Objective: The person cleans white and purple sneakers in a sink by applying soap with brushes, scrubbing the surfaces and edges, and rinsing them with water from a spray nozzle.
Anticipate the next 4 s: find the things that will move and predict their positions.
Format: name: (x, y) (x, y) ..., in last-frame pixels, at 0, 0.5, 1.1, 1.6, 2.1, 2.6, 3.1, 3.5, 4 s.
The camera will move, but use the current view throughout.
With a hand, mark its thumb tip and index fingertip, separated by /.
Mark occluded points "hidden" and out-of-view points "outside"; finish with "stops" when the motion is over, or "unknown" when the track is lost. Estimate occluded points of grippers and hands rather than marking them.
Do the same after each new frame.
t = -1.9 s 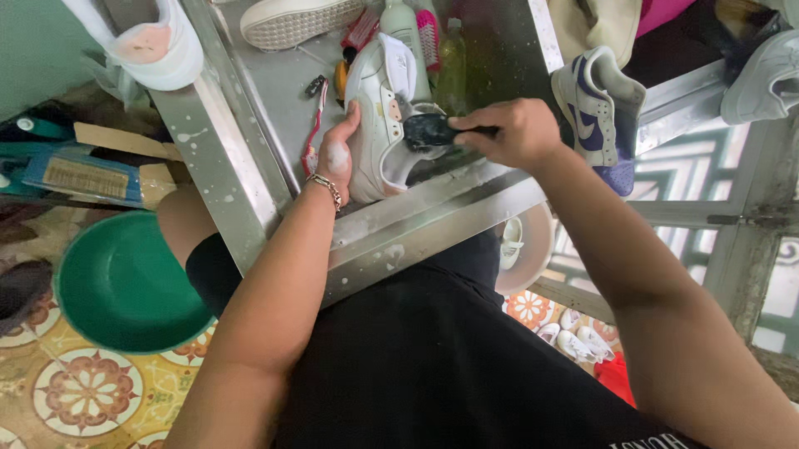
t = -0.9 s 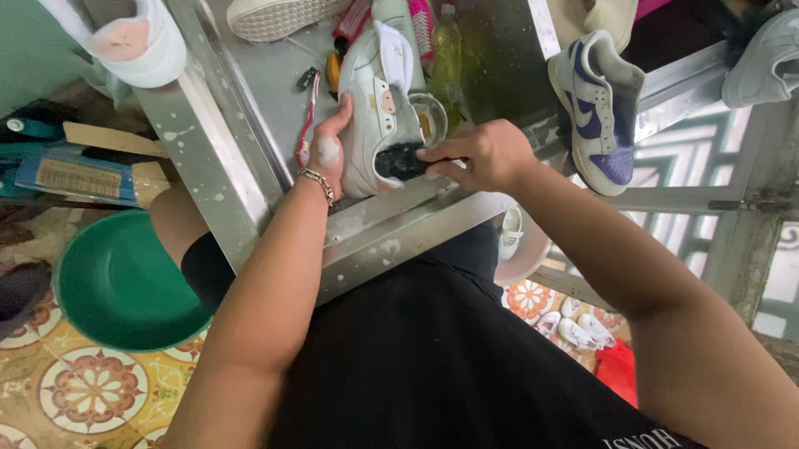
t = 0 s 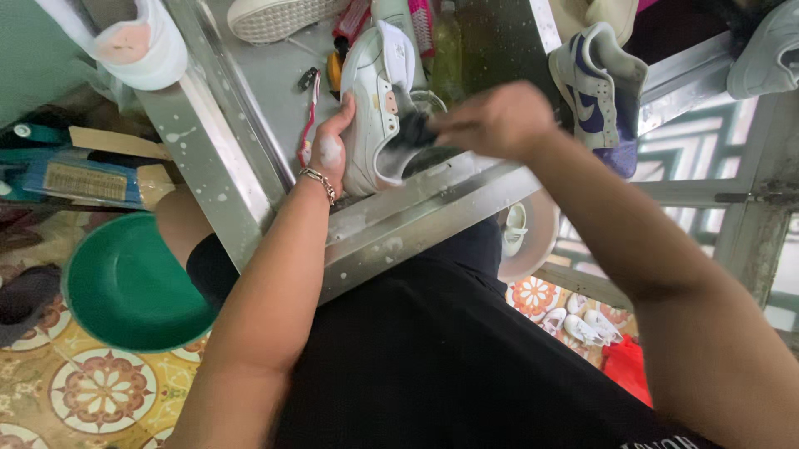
white sneaker without laces: (377, 110) (376, 104) (366, 94) (351, 74) (348, 79) (348, 74) (345, 82) (352, 76) (358, 83)
black scrub brush: (427, 130) (409, 139) (411, 134) (401, 156) (405, 113) (393, 149) (399, 150) (401, 141) (415, 106)
left hand: (348, 96)/(368, 92) (347, 90)/(373, 91) (339, 88)/(347, 83) (333, 79)/(330, 60) (332, 81)/(325, 63) (333, 73)/(330, 73) (324, 75)/(338, 81) (333, 75)/(345, 73) (333, 70)/(351, 70)
right hand: (435, 137)/(431, 123) (415, 140)/(412, 131) (416, 139)/(413, 128) (406, 145)/(416, 161) (408, 111)/(415, 128) (408, 142)/(405, 151) (417, 169)/(410, 154) (401, 128)/(402, 141) (439, 116)/(427, 110)

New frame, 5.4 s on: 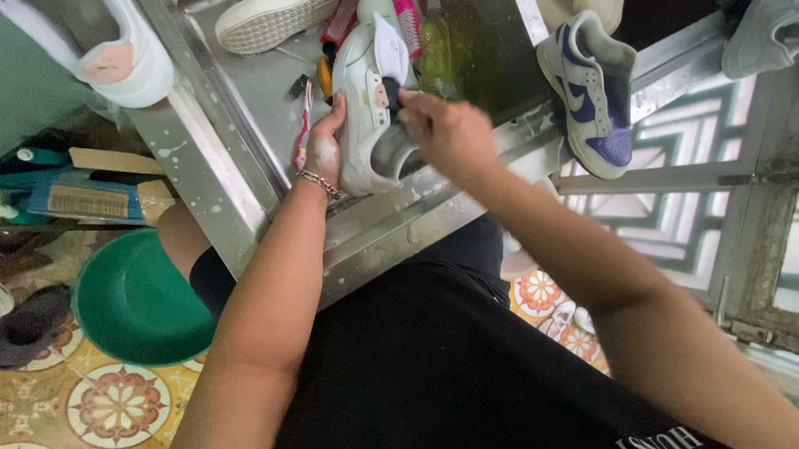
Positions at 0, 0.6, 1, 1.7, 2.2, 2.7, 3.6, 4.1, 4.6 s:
white sneaker without laces: (372, 107) (336, 64) (353, 76) (337, 69) (364, 86) (357, 87) (292, 58) (295, 47) (326, 55)
black scrub brush: (395, 100) (381, 121) (384, 68) (378, 132) (396, 89) (401, 98) (462, 34) hidden hidden
left hand: (349, 84)/(373, 89) (316, 67)/(336, 77) (323, 62)/(347, 72) (316, 69)/(330, 79) (340, 73)/(355, 91) (331, 76)/(344, 78) (244, 71)/(279, 35) (251, 64)/(289, 37) (289, 53)/(308, 49)
right hand: (407, 123)/(401, 114) (386, 118)/(380, 110) (385, 105)/(379, 102) (382, 133)/(382, 137) (395, 102)/(389, 114) (420, 123)/(416, 111) (461, 76)/(461, 60) (395, 83)/(389, 75) (364, 67)/(375, 66)

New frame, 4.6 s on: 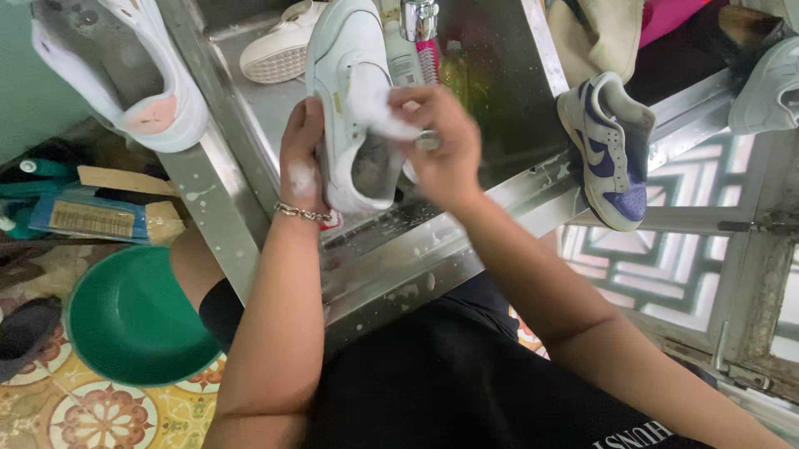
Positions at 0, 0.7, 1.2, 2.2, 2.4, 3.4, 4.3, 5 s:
white sneaker without laces: (352, 106) (336, 281) (307, 289) (289, 292) (290, 288) (284, 288) (287, 283) (288, 281)
red and white toothbrush: (317, 155) (317, 155) (321, 137) outside hidden hidden hidden outside
left hand: (317, 105)/(334, 98) (305, 324)/(315, 232) (225, 307)/(268, 256) (313, 287)/(282, 289) (313, 286)/(295, 275) (308, 278)/(296, 273) (311, 279)/(301, 268) (313, 275)/(302, 268)
right hand: (394, 126)/(406, 127) (449, 103)/(442, 103) (340, 131)/(333, 133) outside outside outside outside outside

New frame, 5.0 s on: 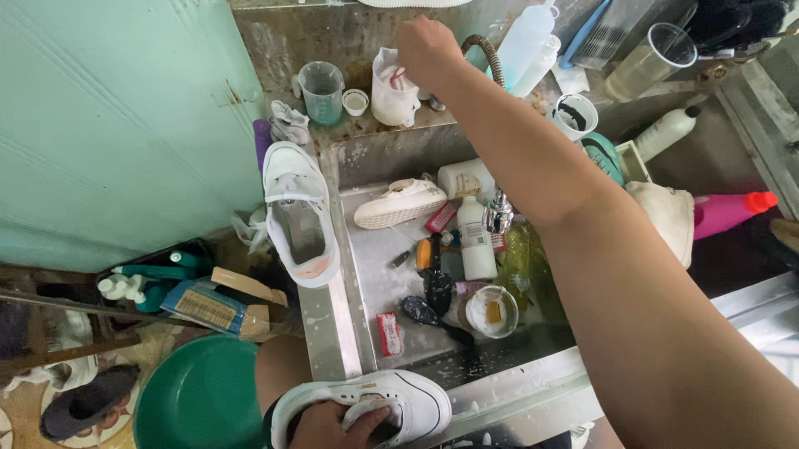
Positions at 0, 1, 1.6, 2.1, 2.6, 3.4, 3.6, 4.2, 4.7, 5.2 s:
white sneaker without laces: (362, 408) (363, 409) (364, 411) (367, 411) (366, 413) (364, 418) (362, 412) (362, 414) (382, 422) (382, 416)
red and white toothbrush: (398, 75) (423, 72) (455, 32) hidden hidden (449, 263) (444, 244) hidden hidden (445, 221)
white shoelace: (395, 94) (395, 79) (403, 54) (452, 69) (432, 189) (417, 279) (416, 271) (392, 287) (409, 284) (409, 284)
left hand: (385, 408)/(374, 397) (387, 402)/(373, 394) (390, 400)/(373, 406) (388, 398)/(369, 424) (387, 402)/(366, 415) (387, 405)/(359, 433) (384, 405)/(371, 408) (378, 417)/(377, 406) (397, 409)/(404, 406) (386, 428)/(379, 408)
right hand: (424, 58)/(415, 66) (435, 63)/(436, 86) (471, 30)/(479, 62) (635, 16)/outside unknown

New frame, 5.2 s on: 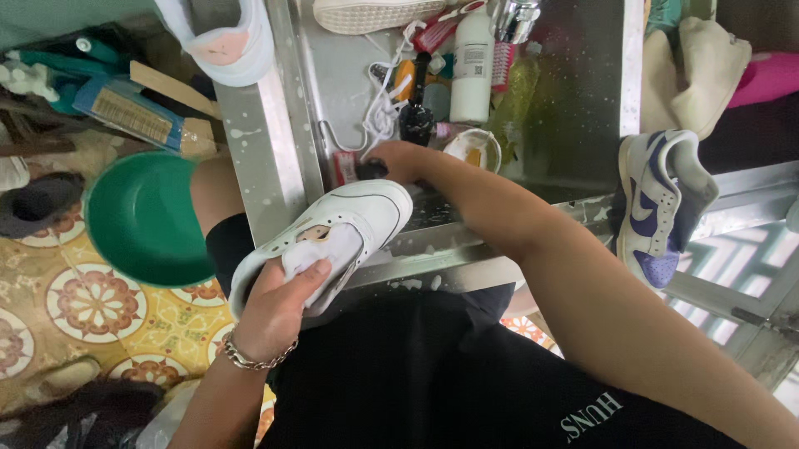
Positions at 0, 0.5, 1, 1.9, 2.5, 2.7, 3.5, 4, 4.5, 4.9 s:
white sneaker without laces: (325, 246) (321, 242) (319, 245) (323, 240) (323, 236) (278, 209) stops
red and white toothbrush: (447, 17) (447, 17) (447, 17) (447, 17) hidden hidden hidden hidden (451, 36) outside
left hand: (327, 258)/(323, 237) (330, 256)/(339, 232) (307, 239)/(333, 219) (333, 250)/(343, 223) (329, 253)/(324, 222) (285, 252)/(277, 236) (249, 246)/(274, 231) (246, 230)/(277, 210) (259, 219)/(269, 202) (262, 215)/(272, 185)
right hand: (372, 182)/(365, 164) (382, 153)/(373, 137) (396, 107)/(392, 99) (420, 84)/(423, 51) (410, 99)/(413, 96) (408, 95)/(400, 97) (518, 69)/(509, 67) (427, 20)/outside (474, 53)/(468, 50) outside

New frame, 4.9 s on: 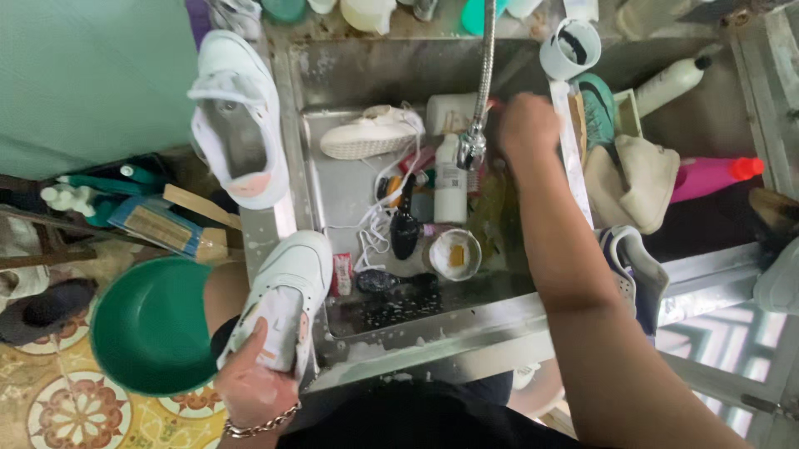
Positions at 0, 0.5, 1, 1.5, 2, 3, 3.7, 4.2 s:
white sneaker without laces: (282, 309) (285, 310) (296, 307) (299, 315) (351, 328) (362, 328) (365, 328) (372, 322)
red and white toothbrush: (494, 105) outside (364, 22) (340, 52) (435, 289) (437, 300) (415, 328) (425, 309)
left hand: (266, 320)/(276, 293) (271, 319)/(277, 298) (287, 317)/(297, 311) (305, 338)/(299, 322) (397, 356)/(377, 315) (416, 362)/(398, 318) (423, 369)/(407, 323) (424, 378)/(407, 331)
right hand: (516, 116)/(518, 123) (424, 14)/outside outside (380, 78)/(372, 82) (452, 305)/(450, 293) (445, 320)/(440, 321) (437, 332)/(434, 337) (437, 321)/(448, 332)

